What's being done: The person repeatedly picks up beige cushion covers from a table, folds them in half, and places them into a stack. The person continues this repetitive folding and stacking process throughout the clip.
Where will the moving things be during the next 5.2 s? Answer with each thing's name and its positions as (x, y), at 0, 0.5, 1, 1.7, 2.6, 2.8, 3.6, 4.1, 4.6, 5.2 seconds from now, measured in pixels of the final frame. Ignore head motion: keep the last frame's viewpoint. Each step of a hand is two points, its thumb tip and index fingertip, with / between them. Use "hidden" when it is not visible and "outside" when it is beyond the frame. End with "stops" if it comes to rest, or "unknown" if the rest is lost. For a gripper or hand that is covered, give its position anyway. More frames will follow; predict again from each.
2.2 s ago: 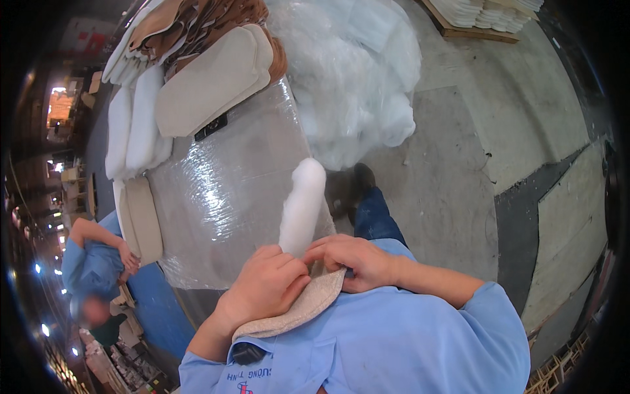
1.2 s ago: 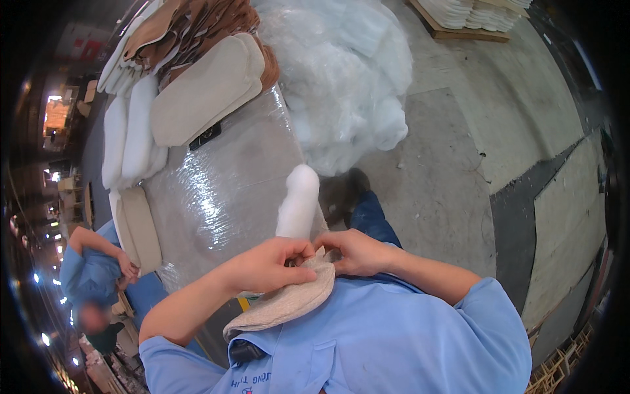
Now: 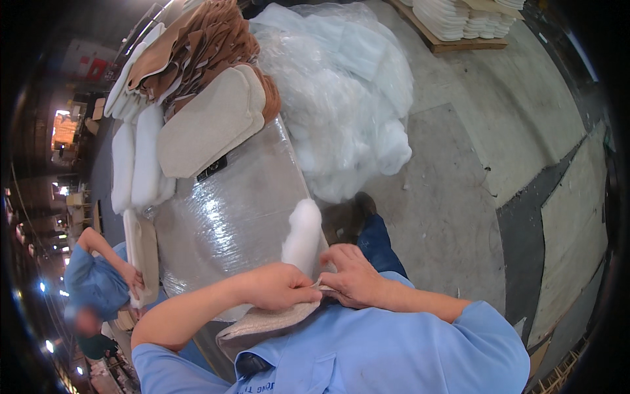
beige fabric cushion cover: (271, 323) (285, 284) (294, 257) (312, 264) (327, 271) (325, 276) (336, 260) (327, 261) (333, 277) (270, 258)
white padded cushion insert: (301, 239) (306, 212) (310, 209) hidden (328, 205) (323, 224) (330, 214) (322, 216) (324, 203) (223, 288)
left hand: (317, 300)/(296, 298) (312, 239)/(299, 235) (308, 209)/(308, 222) (317, 200)/(321, 206) (308, 200)/(318, 214) (299, 235)/(307, 246) (300, 227)/(304, 235) (298, 248)/(302, 257) (340, 353)/(342, 351) (262, 269)/(259, 265)
right hand: (322, 295)/(327, 284) (314, 249)/(316, 240) (314, 213)/(315, 218) (327, 199)/(316, 209) (328, 193)/(321, 210) (327, 193)/(320, 210) (331, 196)/(330, 209) (320, 197)/(323, 203) (272, 256)/(274, 250) (249, 248)/(260, 250)

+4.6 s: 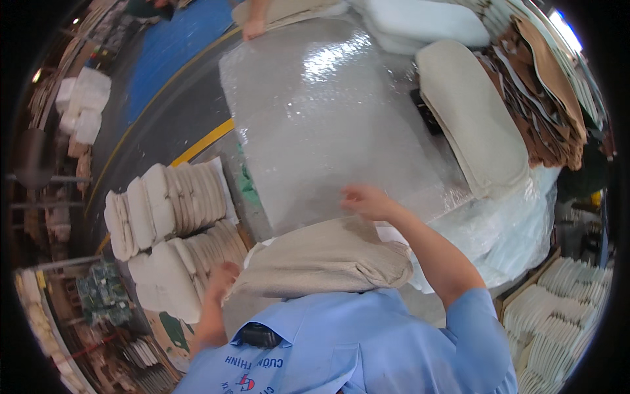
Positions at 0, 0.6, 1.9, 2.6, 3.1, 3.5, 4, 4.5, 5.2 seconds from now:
beige fabric cushion cover: (323, 260) (341, 205) (336, 228) (352, 248) (360, 255) (361, 260) (346, 268) (347, 268) (343, 275)
white padded cushion insert: (390, 235) (275, 137) (397, 203) (401, 213) (403, 216) (400, 223) (396, 243) (399, 247) (394, 251)
left hand: (236, 270)/(237, 270) (332, 208)/(330, 193) (357, 202)/(357, 208) (363, 201)/(367, 203) (374, 208)/(367, 216) (390, 209)/(382, 215) (397, 232)/(385, 233) (388, 248)/(382, 250) (386, 252)/(383, 245)
right hand: (340, 204)/(342, 195) (347, 178)/(343, 185) (403, 227)/(393, 223) (413, 233)/(389, 225) (403, 234)/(384, 225) (375, 249)/(360, 243) (342, 259)/(332, 254) (403, 257)/(397, 253) (398, 261)/(399, 264)

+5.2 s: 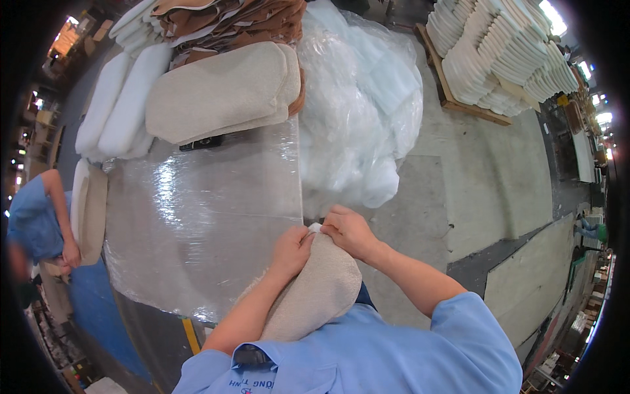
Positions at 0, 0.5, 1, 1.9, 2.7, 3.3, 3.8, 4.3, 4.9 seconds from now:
beige fabric cushion cover: (315, 289) (318, 279) (327, 289) (333, 293) (333, 292) (287, 281) (282, 274) (293, 289) (288, 292)
white padded cushion insert: (314, 228) (324, 229) (334, 230) hidden hidden hidden hidden hidden hidden
left hand: (313, 235)/(307, 235) (314, 223)/(306, 231) (333, 231)/(325, 236) (328, 228)/(321, 233) (326, 231)/(321, 235) (291, 251)/(278, 256) (262, 268)/(257, 271) (252, 270)/(250, 275) (246, 293)/(242, 300)
right hand: (323, 229)/(329, 228) (319, 221)/(325, 223) (342, 231)/(341, 231) (330, 236)/(327, 241) (329, 237)/(328, 241) (335, 243)/(318, 245) (313, 238)/(306, 243) (271, 256)/(272, 243) (275, 257)/(279, 251)

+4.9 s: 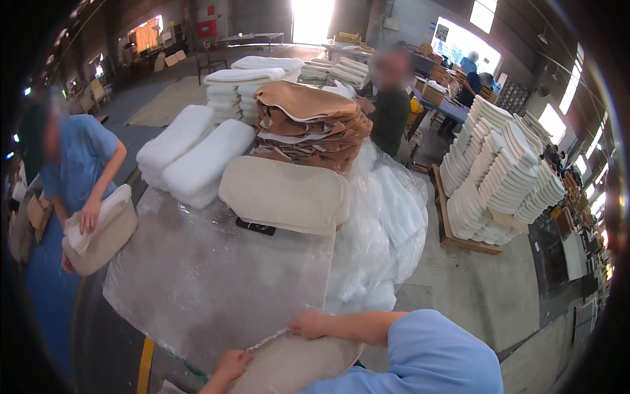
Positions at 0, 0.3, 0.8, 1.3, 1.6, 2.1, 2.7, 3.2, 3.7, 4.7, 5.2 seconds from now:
beige fabric cushion cover: (293, 362) (285, 362) (285, 326) (309, 321) (291, 339) (291, 347) (298, 345) (294, 333) (300, 333) stops
white padded cushion insert: hidden hidden hidden (337, 261) (325, 297) (317, 309) (324, 311) (326, 303) (328, 304) stops
left hand: (254, 354)/(246, 360) (235, 340)/(235, 345) (267, 325)/(255, 312) (298, 303)/(303, 296) (293, 316)/(295, 314) (294, 312)/(289, 318) (294, 305)/(289, 310) (327, 288)/(323, 293) (334, 301)/(332, 310) stops
right hand: (291, 331)/(293, 328) (288, 332)/(290, 326) (292, 327)/(292, 320) (318, 301)/(312, 293) (304, 328)/(301, 320) (325, 329)/(318, 330) (343, 313)/(330, 317) (327, 326)/(324, 323) (324, 322)/(319, 320) (335, 313)/(332, 313) (335, 311)/(331, 312)

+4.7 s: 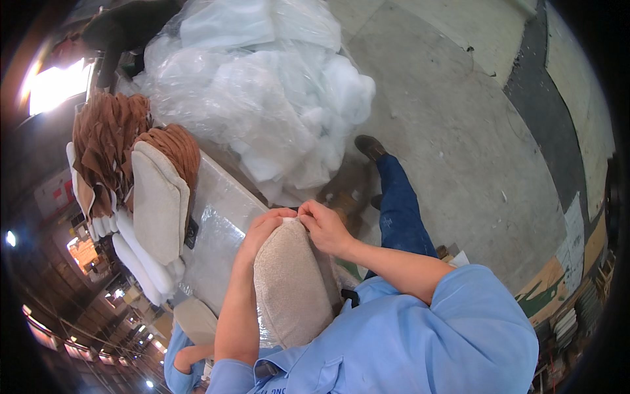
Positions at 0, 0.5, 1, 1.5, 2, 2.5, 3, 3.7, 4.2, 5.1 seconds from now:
beige fabric cushion cover: (295, 284) (296, 284) (304, 282) (302, 287) (317, 278) (341, 273) (333, 267) (353, 261) (336, 266) (321, 276)
white padded cushion insert: (290, 220) (288, 221) hidden hidden hidden hidden (324, 207) (343, 202) (327, 198) hidden
left hand: (282, 221)/(295, 216) (281, 222)/(295, 217) (290, 219)/(301, 220) (308, 223)/(305, 226) (326, 208)/(323, 213) (331, 203)/(330, 207) (296, 200)/(302, 197) (309, 231)/(313, 238) (308, 242)/(309, 244) (343, 218)/(332, 213)
right hand: (302, 216)/(302, 218) (298, 217)/(299, 220) (302, 207)/(303, 210) (318, 236)/(314, 237) (333, 219)/(323, 224) (343, 201)/(336, 215) (341, 204)/(336, 215) (362, 195)/(339, 213) (359, 203)/(338, 212) (351, 214)/(338, 220)

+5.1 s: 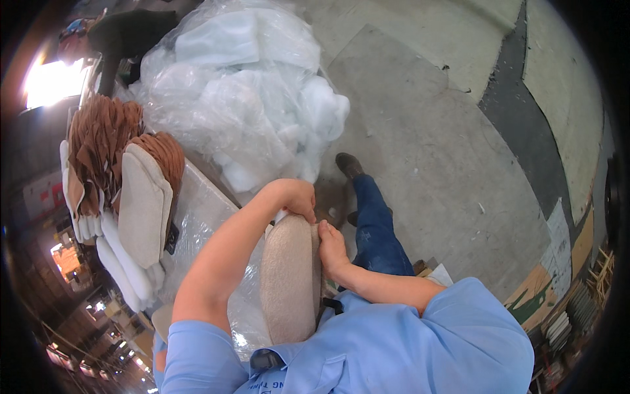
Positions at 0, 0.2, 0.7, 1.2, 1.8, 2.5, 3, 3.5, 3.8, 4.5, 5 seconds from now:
beige fabric cushion cover: (291, 279) (292, 277) (309, 269) (327, 263) (342, 253) (325, 261) (287, 289) (236, 332) (257, 318) (306, 287) (301, 293)
left hand: (311, 222)/(301, 218) (312, 215)/(304, 216) (308, 199)/(306, 211) (295, 203)/(296, 214) (303, 200)/(306, 205) (292, 201)/(293, 207) (290, 337)/(300, 331) (276, 344)/(284, 336) (238, 347)/(246, 338) (292, 332)/(288, 326) (259, 296)/(263, 297)
right hand: (321, 220)/(308, 227) (319, 215)/(306, 224) (319, 200)/(310, 217) (305, 202)/(303, 215) (310, 205)/(308, 219) (299, 180)/(295, 212) (260, 186)/(258, 218) (135, 317)/(135, 321) (241, 271)/(242, 272) (275, 262)/(278, 252) (262, 282)/(265, 273)

